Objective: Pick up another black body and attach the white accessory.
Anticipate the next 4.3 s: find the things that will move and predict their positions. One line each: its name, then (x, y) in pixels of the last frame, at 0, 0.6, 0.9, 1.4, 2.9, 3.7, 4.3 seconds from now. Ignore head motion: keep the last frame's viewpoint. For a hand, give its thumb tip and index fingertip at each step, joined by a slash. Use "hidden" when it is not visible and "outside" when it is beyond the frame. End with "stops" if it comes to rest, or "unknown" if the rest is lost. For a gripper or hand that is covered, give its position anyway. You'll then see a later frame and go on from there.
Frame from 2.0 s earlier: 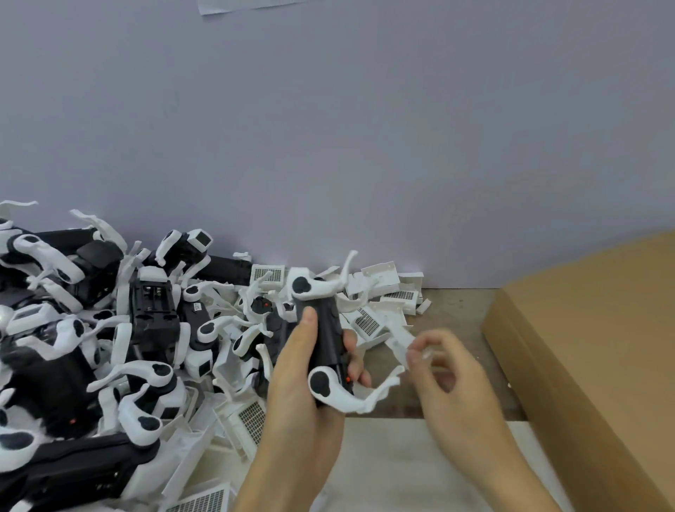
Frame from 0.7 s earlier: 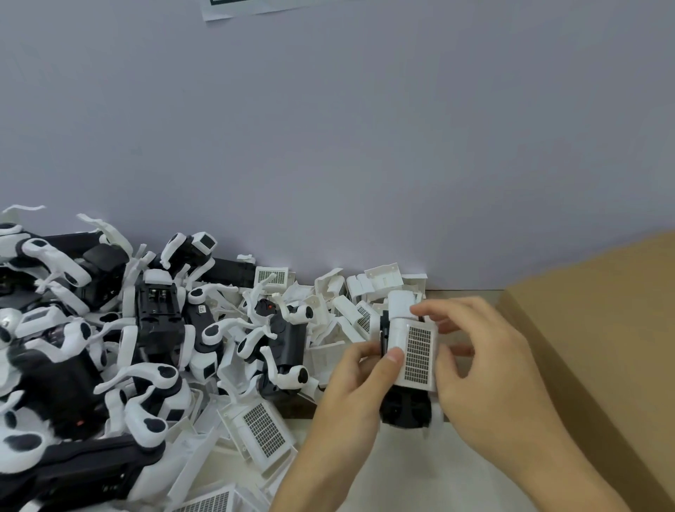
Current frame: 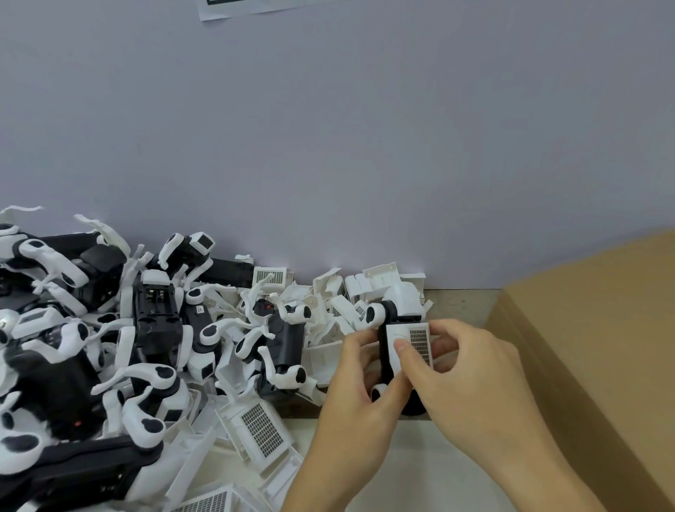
black robot dog body with white legs: (403, 354) (394, 349) (389, 354) (403, 357) (399, 354) (428, 331) (435, 352)
white grille cover: (411, 347) (398, 347) (388, 353) (403, 361) (398, 349) (423, 315) (443, 332)
left hand: (414, 367)/(398, 331) (393, 358)/(386, 328) (388, 340)/(393, 328) (398, 343)/(398, 336) (395, 356)/(400, 345) (362, 329)/(383, 350) (370, 341)/(376, 308)
right hand: (395, 337)/(403, 344) (410, 326)/(396, 341) (397, 326)/(379, 337) (408, 329)/(380, 338) (408, 330)/(382, 334) (435, 321)/(425, 325) (466, 331)/(430, 350)

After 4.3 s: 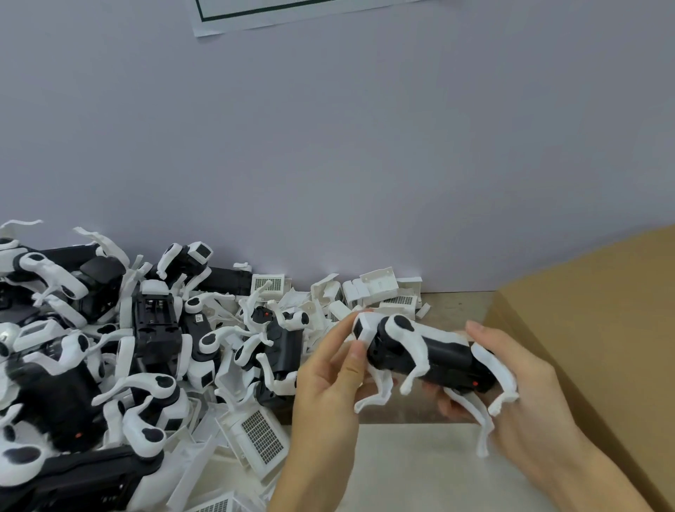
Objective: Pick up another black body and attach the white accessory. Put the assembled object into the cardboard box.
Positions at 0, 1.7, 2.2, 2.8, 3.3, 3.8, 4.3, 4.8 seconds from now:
black robot dog body with white legs: (430, 355) outside hidden hidden hidden hidden hidden hidden
black robot dog body with white legs: (282, 357) (282, 357) (274, 363) (365, 284) (383, 337) (349, 337) (385, 351) (374, 343)
left hand: (366, 345)/(372, 313) (326, 333)/(369, 343) unknown
right hand: (461, 333)/(426, 353) outside (238, 389)/(250, 347) (408, 260)/(405, 262) (379, 383)/(371, 365) (367, 403)/(378, 329) (377, 402)/(373, 378) (375, 393)/(362, 356)

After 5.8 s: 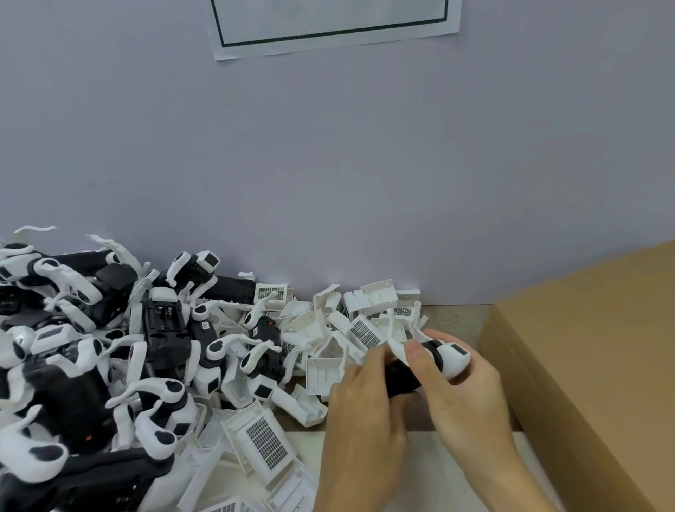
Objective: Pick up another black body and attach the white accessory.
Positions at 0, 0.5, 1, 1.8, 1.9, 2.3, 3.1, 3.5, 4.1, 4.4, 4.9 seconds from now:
black robot dog body with white legs: (417, 369) (342, 358) (349, 354) (356, 359) (358, 359) (363, 358) (364, 358) (361, 360) (362, 360) (353, 360) (308, 355)
left hand: (396, 396)/(410, 356) (372, 341)/(363, 346) (330, 337)/(346, 332) (339, 344)/(354, 332) (340, 344)/(355, 332) (348, 345)/(354, 328) (354, 347)/(354, 329) (348, 347)/(356, 331) (354, 346)/(353, 328) (343, 349)/(345, 332) (298, 338)/(300, 325)
right hand: (408, 347)/(415, 332) (426, 352)/(397, 348) (387, 380)/(361, 384) (375, 405)/(357, 384) (366, 395)/(356, 382) (366, 381)/(355, 371) (382, 396)/(359, 372) (371, 399)/(353, 373) (376, 399)/(353, 376) (370, 385)/(348, 364) (406, 354)/(397, 342)

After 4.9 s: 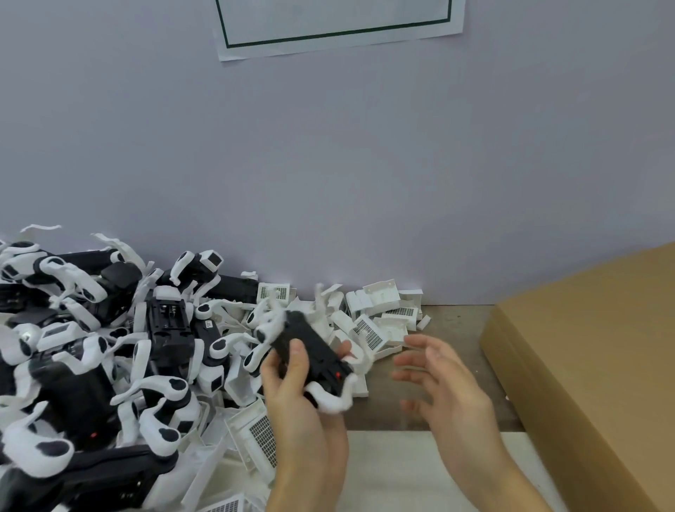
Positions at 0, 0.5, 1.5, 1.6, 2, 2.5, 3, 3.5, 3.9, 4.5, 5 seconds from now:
black robot dog body with white legs: (311, 354) (344, 351) (320, 350) (331, 353) (361, 364) (354, 359) (389, 357) (384, 352) (375, 354) (388, 371) (390, 375)
white grille cover: hidden hidden (408, 367) (417, 360) (391, 367) (380, 367) (399, 352) (391, 359) (378, 360) (387, 372) (389, 378)
left hand: (301, 337)/(303, 324) (377, 331)/(372, 353) (319, 349)/(317, 343) (335, 349)/(328, 345) (366, 357)/(350, 357) (342, 356)/(342, 353) (374, 350)/(381, 356) (374, 348)/(373, 355) (369, 342)/(362, 350) (378, 344)/(387, 360) (383, 344)/(398, 384)
right hand: (408, 353)/(399, 342) (393, 389)/(377, 377) (427, 357)/(416, 349) (438, 355)/(422, 345) (409, 358)/(391, 348) (370, 375)/(370, 361) (376, 358)/(402, 340) (367, 362)/(395, 345) (358, 375)/(381, 343) (402, 343)/(367, 357) (395, 344)/(372, 361)

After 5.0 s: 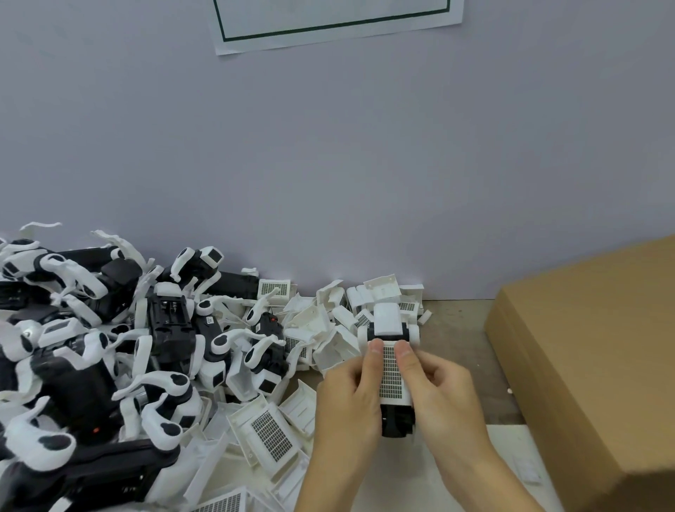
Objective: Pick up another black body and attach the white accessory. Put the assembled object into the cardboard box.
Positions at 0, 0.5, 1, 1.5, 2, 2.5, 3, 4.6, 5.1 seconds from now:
black robot dog body with white legs: (391, 369) (393, 365) (398, 363) (364, 351) (354, 343) (408, 340) (394, 360) hidden hidden
white grille cover: (390, 373) (392, 365) (398, 362) (362, 343) (351, 336) (415, 327) (402, 343) hidden hidden
left hand: (384, 339)/(400, 379) (383, 347)/(404, 374) (395, 361)/(408, 360) (373, 343)/(390, 355) (354, 336)/(379, 347) (331, 328)/(339, 326) (350, 333)/(365, 333) unknown
right hand: (396, 339)/(373, 356) (399, 345)/(373, 353) (406, 343)/(379, 348) (387, 352)/(387, 346) (357, 382)/(368, 333) (442, 331)/(425, 338) (430, 347)/(403, 354) unknown

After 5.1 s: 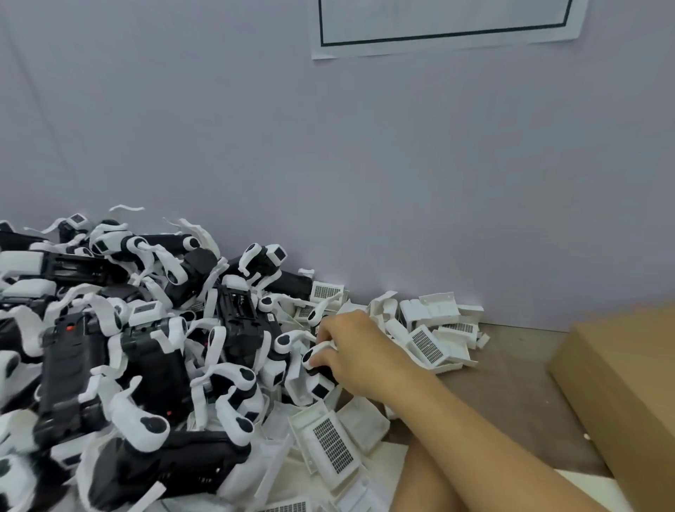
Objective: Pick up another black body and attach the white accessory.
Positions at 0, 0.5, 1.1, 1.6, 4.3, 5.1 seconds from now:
black robot dog body with white legs: hidden hidden (478, 382) (464, 421) (474, 388) (497, 385)

